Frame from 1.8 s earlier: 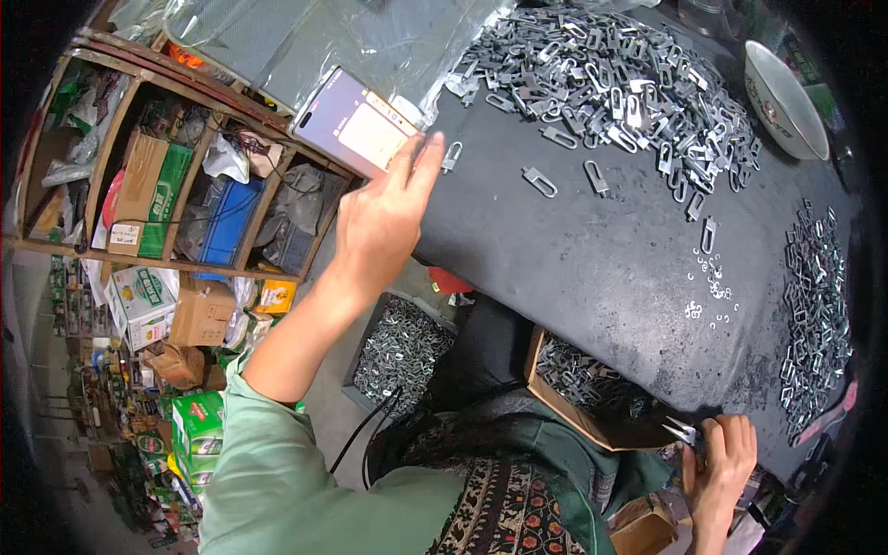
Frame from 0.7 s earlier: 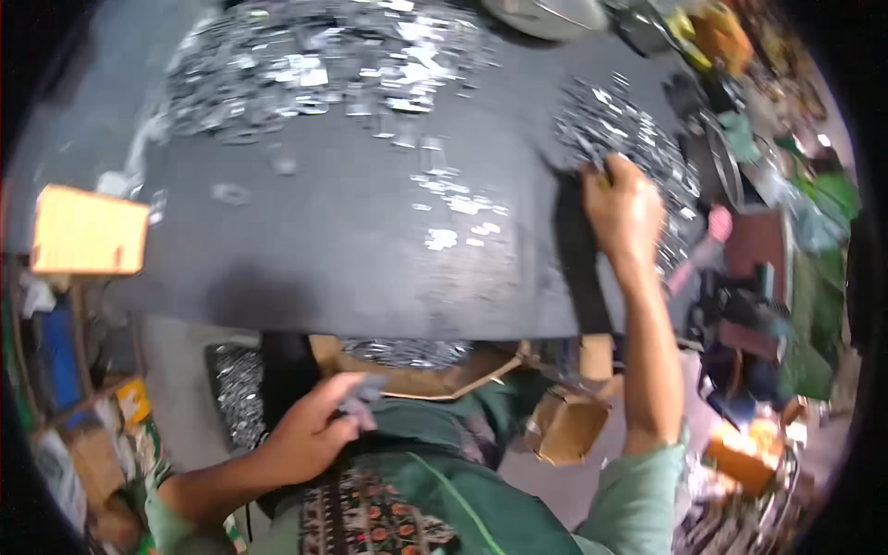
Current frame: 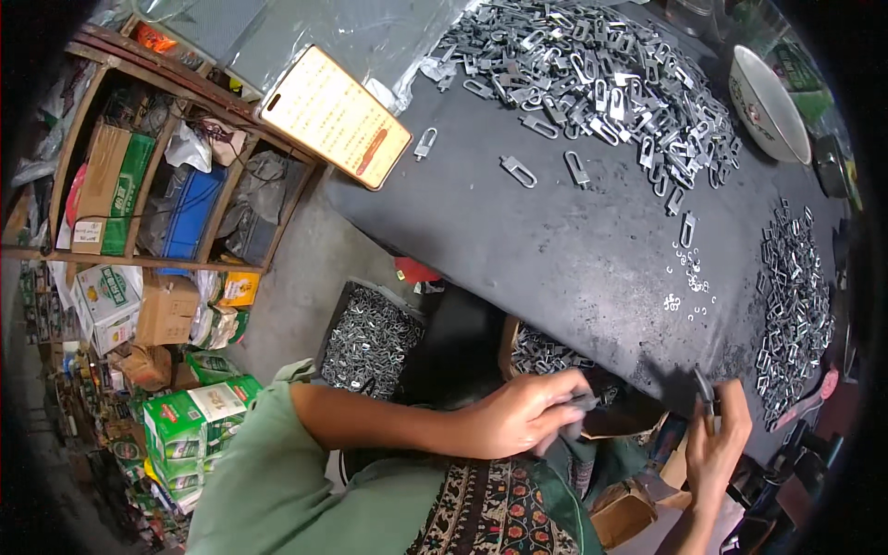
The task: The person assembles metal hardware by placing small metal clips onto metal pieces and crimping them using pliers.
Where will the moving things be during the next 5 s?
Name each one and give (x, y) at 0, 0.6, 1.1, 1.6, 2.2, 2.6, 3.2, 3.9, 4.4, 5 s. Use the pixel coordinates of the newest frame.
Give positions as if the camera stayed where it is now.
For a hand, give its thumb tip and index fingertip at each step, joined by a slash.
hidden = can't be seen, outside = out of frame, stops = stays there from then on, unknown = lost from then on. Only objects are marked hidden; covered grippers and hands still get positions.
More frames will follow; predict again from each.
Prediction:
yellow-handled needle-nose pliers: (705, 391) (683, 438) (682, 454) (674, 443) (684, 381) (719, 324) (719, 322) (686, 394) (666, 421) (667, 432)
slotted metal pull tab: (580, 405) (634, 424) (642, 434) (626, 428) (602, 413) (588, 435) (613, 412) (627, 379) (617, 405) hidden
slotted metal pull tab: (518, 172) (518, 172) (518, 172) (518, 172) (518, 172) (518, 172) (518, 172) (518, 172) (518, 172) (532, 252)
slotted metal pull tab: (576, 168) (576, 168) (576, 168) (576, 168) (576, 168) (576, 168) (576, 168) (576, 168) (576, 168) (564, 261)
rectangular metal loop: hidden (657, 425) (658, 440) (645, 429) (624, 417) (599, 445) (626, 422) (644, 386) (631, 410) hidden
small C-shaped metal clip: hidden hidden hidden (687, 315) (687, 315) (687, 315) (685, 312) (649, 381) hidden hidden
left hand: (580, 413)/(589, 405) (629, 423)/(636, 418) (637, 433)/(647, 424) (625, 420)/(633, 420) (599, 417)/(619, 412) (582, 439)/(597, 431) (611, 423)/(620, 411) (630, 386)/(639, 378) (604, 408)/(617, 389) (556, 171)/(594, 164)
right hand: (704, 410)/(714, 397) (657, 435)/(665, 431) (650, 448)/(665, 441) (643, 439)/(654, 433) (669, 403)/(700, 377) (713, 338)/(733, 319) (715, 338)/(736, 321) (676, 414)/(706, 381) (655, 438)/(685, 418) (668, 448)/(688, 435)

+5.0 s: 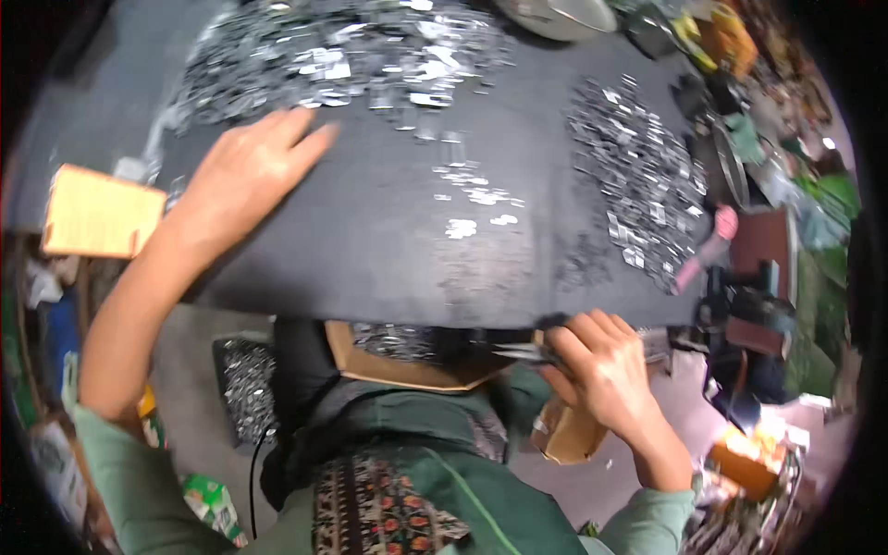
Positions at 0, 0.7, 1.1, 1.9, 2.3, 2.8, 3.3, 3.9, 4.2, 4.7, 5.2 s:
yellow-handled needle-nose pliers: (541, 354) (597, 135) (572, 326) (565, 349) (513, 367) (558, 202) (557, 197) (555, 190) (551, 228) (519, 317) (525, 339)
slotted metal pull tab: (281, 254) (328, 343) (479, 346) (492, 367) (468, 375) (424, 383) (427, 375) (433, 376) (434, 344) (435, 334) (443, 350)
slotted metal pull tab: (311, 246) (333, 369) hidden hidden hidden hidden hidden hidden hidden hidden hidden
rectangular metal loop: hidden hidden (534, 330) (523, 353) (489, 371) (447, 388) (450, 382) (457, 382) (458, 347) (461, 337) (473, 358)
small C-shaped metal clip: hidden hidden hidden hidden hidden hidden hidden (509, 197) (507, 235) (466, 335) hidden
left hand: (290, 160)/(325, 133) (335, 355)/(343, 342) (485, 356)/(493, 329) (492, 374)/(500, 361) (468, 385)/(467, 377) (431, 397)/(441, 376) (437, 389)/(446, 370) (446, 391)/(454, 374) (445, 358)/(452, 343) (446, 345)/(454, 337) (452, 364)/(468, 352)
right hand: (553, 368)/(567, 348) (615, 145)/(625, 128) (538, 336)/(558, 335) (525, 361)/(546, 358) (494, 379)/(497, 367) (558, 223)/(578, 199) (558, 216)/(571, 192) (559, 208)/(567, 182) (555, 243)/(572, 216) (510, 340)/(530, 297) (519, 349)/(538, 308)

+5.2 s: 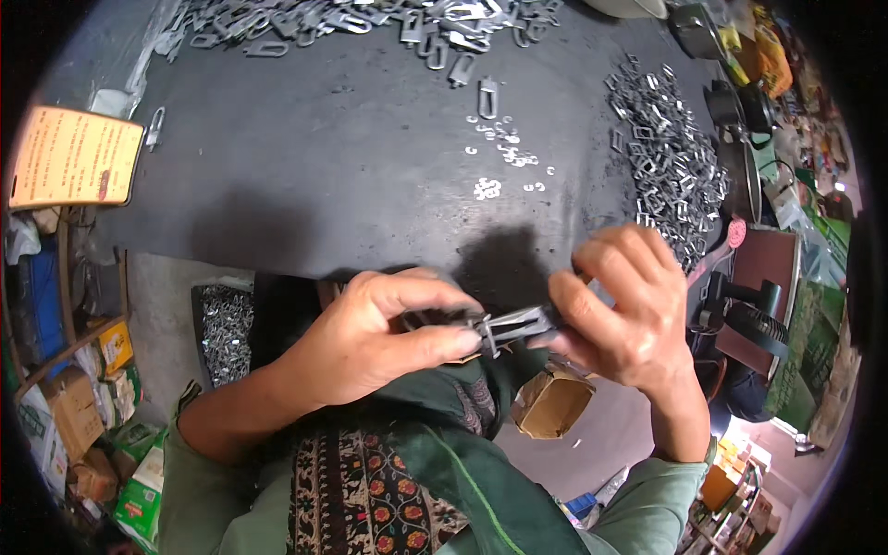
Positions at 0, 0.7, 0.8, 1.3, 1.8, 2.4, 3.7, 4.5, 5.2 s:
yellow-handled needle-nose pliers: (545, 321) (620, 135) (615, 137) (596, 207) (540, 350) (592, 188) (548, 286) (501, 338) (617, 95)
slotted metal pull tab: hidden (367, 314) (368, 317) (457, 326) (481, 353) (426, 377) (455, 299) hidden hidden
slotted metal pull tab: (487, 97) (487, 97) (487, 97) (487, 97) (487, 97) (487, 97) (487, 97) (479, 83) (474, 74)
rectangular metal loop: hidden hidden hidden hidden (503, 348) (456, 384) (482, 303) hidden hidden
left hand: (464, 341)/(480, 327) (358, 307)/(381, 296) (363, 311)/(386, 302) (452, 328)/(463, 321) (486, 363)/(488, 358) (428, 383)/(455, 368) (462, 304)/(471, 297) (486, 93)/(453, 50) (458, 75)/(448, 46)
right hand: (537, 331)/(564, 289) (619, 150)/(634, 162) (616, 149)/(630, 158) (570, 221)/(586, 221) (514, 351)/(527, 342) (579, 217)/(609, 192) (540, 317)/(570, 257) (500, 358)/(526, 344) (623, 104)/(629, 104)

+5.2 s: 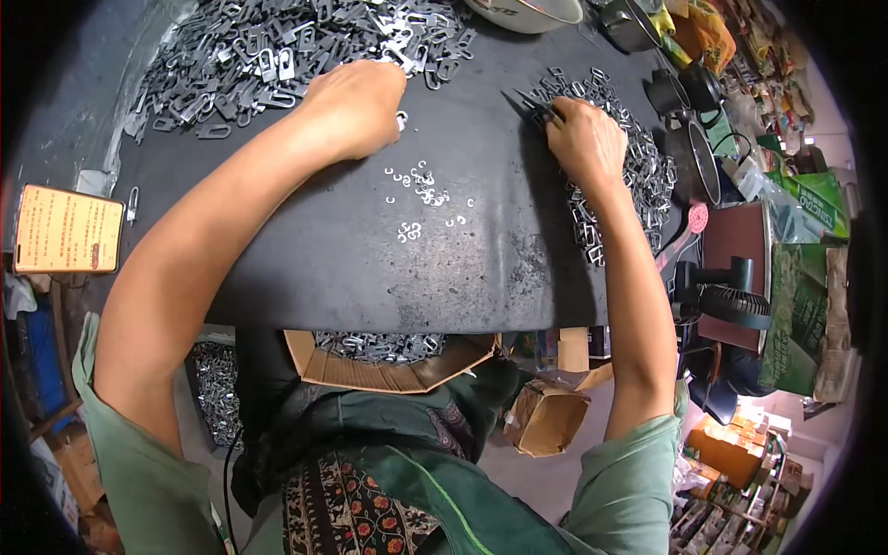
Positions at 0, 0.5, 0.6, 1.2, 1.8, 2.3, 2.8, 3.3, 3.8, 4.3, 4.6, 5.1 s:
yellow-handled needle-nose pliers: (547, 111) (503, 290) (504, 289) (493, 336) (527, 222) (517, 214) (477, 329) (456, 388) (577, 236) (511, 315) (503, 317) (507, 243)
slotted metal pull tab: (400, 122) (333, 264) (333, 292) (419, 352) (400, 390) (399, 373) (400, 347) (372, 389) hidden hidden hidden hidden
slotted metal pull tab: hidden (309, 259) hidden hidden hidden hidden hidden hidden (362, 360) (439, 350) (437, 350) (394, 379)
rectangular metal loop: hidden hidden hidden (452, 340) (428, 386) (419, 376) (419, 344) (395, 398) hidden hidden hidden hidden
rectangular metal loop: hidden hidden hidden hidden hidden hidden hidden hidden hidden (466, 329) (460, 338) (419, 376)
small C-shaped metal clip: (470, 203) (470, 203) (470, 203) (470, 203) (470, 203) (467, 206) (418, 338) hidden hidden hidden hidden hidden
left hand: (384, 126)/(372, 100) (314, 259)/(338, 233) (335, 288)/(357, 263) (415, 354)/(427, 351) (406, 398)/(425, 380) (403, 387)/(411, 362) (405, 352)/(416, 341) (382, 405)/(396, 399) (363, 369)/(374, 349) (433, 352)/(442, 342) (436, 369)/(442, 354) (399, 391)/(415, 371)
right hand: (553, 118)/(560, 116) (522, 310)/(527, 294) (520, 308)/(528, 294) (459, 347)/(467, 343) (518, 246)/(545, 228) (514, 233)/(539, 217) (471, 349)/(492, 307) (462, 403)/(480, 369) (574, 246)/(593, 251) (470, 331)/(486, 330) (457, 348)/(466, 338) (495, 264)/(524, 245)

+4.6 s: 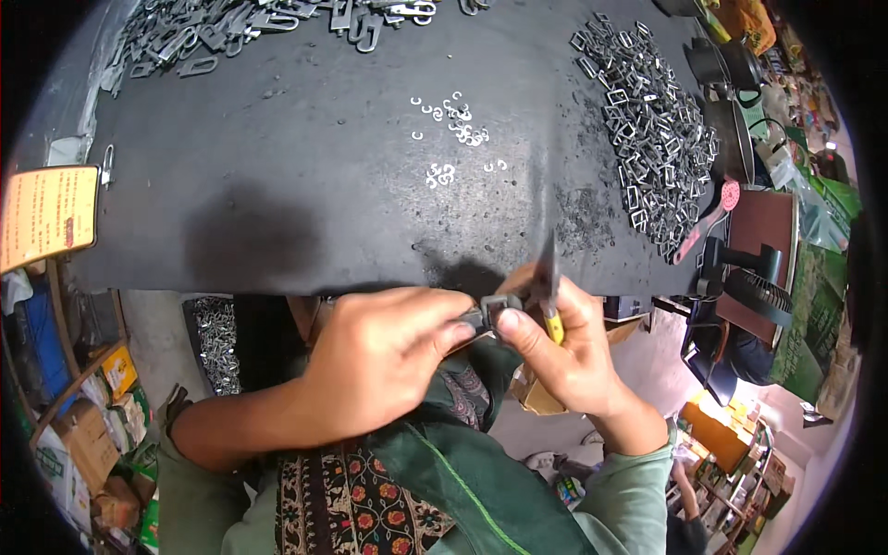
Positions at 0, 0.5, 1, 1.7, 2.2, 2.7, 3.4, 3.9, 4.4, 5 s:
yellow-handled needle-nose pliers: (548, 290) (554, 201) (542, 198) (528, 183) (513, 278) (503, 294) (525, 335) (612, 60) (576, 127) (572, 295)
slotted metal pull tab: (468, 323) (414, 354) (420, 374) (409, 356) (398, 309) (404, 307) hidden hidden hidden hidden
slotted metal pull tab: hidden hidden hidden hidden hidden hidden hidden (247, 29) (375, 324) (449, 328)
rectangular metal loop: (497, 311) (443, 351) (447, 379) (435, 362) (425, 313) (431, 307) hidden hidden hidden hidden
small C-shaped metal clip: (488, 168) (488, 168) (488, 168) (469, 175) (433, 293) (428, 305) hidden hidden hidden hidden
left hand: (466, 346)/(473, 327) (420, 369)/(438, 344) (428, 391)/(444, 372) (420, 371)/(429, 354) (404, 319)/(419, 308) (412, 313)/(426, 297) (395, 36)/(344, 6) (248, 45)/(261, 33) (383, 331)/(398, 323) (447, 333)/(451, 338)
right hand: (494, 323)/(503, 311) (538, 224)/(574, 206) (538, 219)/(567, 213) (532, 206)/(556, 184) (517, 295)/(546, 255) (510, 315)/(527, 273) (522, 352)/(545, 332) (610, 75)/(624, 82) (546, 149)/(571, 158) (499, 318)/(508, 313)

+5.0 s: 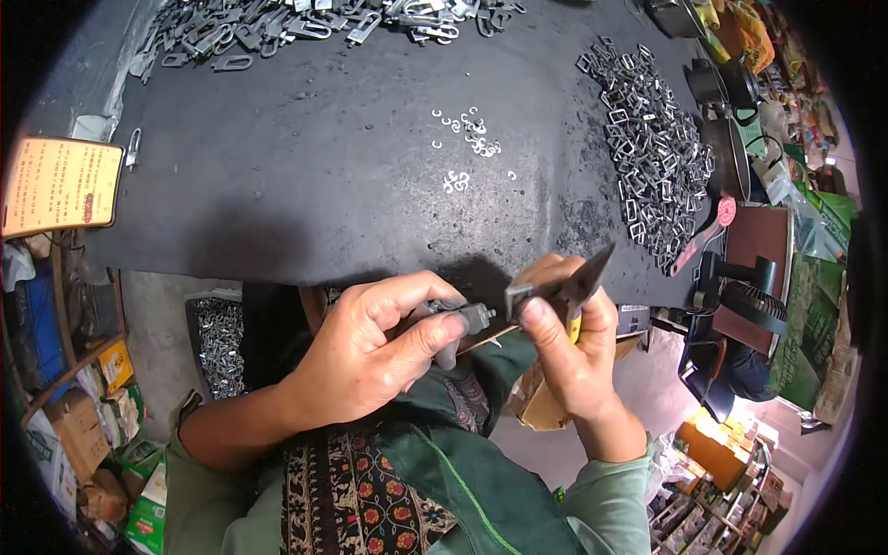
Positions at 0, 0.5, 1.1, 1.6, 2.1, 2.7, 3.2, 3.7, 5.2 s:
yellow-handled needle-nose pliers: (576, 289) (528, 309) (565, 168) (561, 184) (547, 287) (606, 273) (645, 215) (562, 311) (541, 356)
slotted metal pull tab: (462, 319) (459, 320) (424, 355) (431, 320) (454, 306) hidden hidden hidden hidden
slotted metal pull tab: hidden hidden hidden hidden hidden (378, 335) (440, 337) (482, 323) (468, 359)
rectangular metal loop: (519, 301) (487, 322) (449, 363) (454, 325) (482, 307) hidden hidden hidden hidden
rectangular metal loop: hidden hidden hidden hidden hidden hidden hidden (516, 309) (499, 353)
small C-shaped metal clip: (512, 175) (512, 175) (512, 175) (511, 187) (486, 303) hidden hidden hidden hidden
left hand: (460, 322)/(463, 329) (452, 329)/(450, 326) (434, 363)/(450, 351) (438, 334)/(449, 317) (467, 307)/(478, 300) (390, 346)/(406, 306) (440, 343)/(450, 338) (475, 319)/(489, 317) (460, 364)/(472, 359)
right hand: (509, 309)/(517, 306) (488, 329)/(499, 326) (567, 184)/(583, 158) (569, 202)/(593, 178) (546, 308)/(573, 255) (615, 284)/(623, 273) (641, 227)/(653, 234) (525, 313)/(536, 307) (497, 365)/(504, 350)

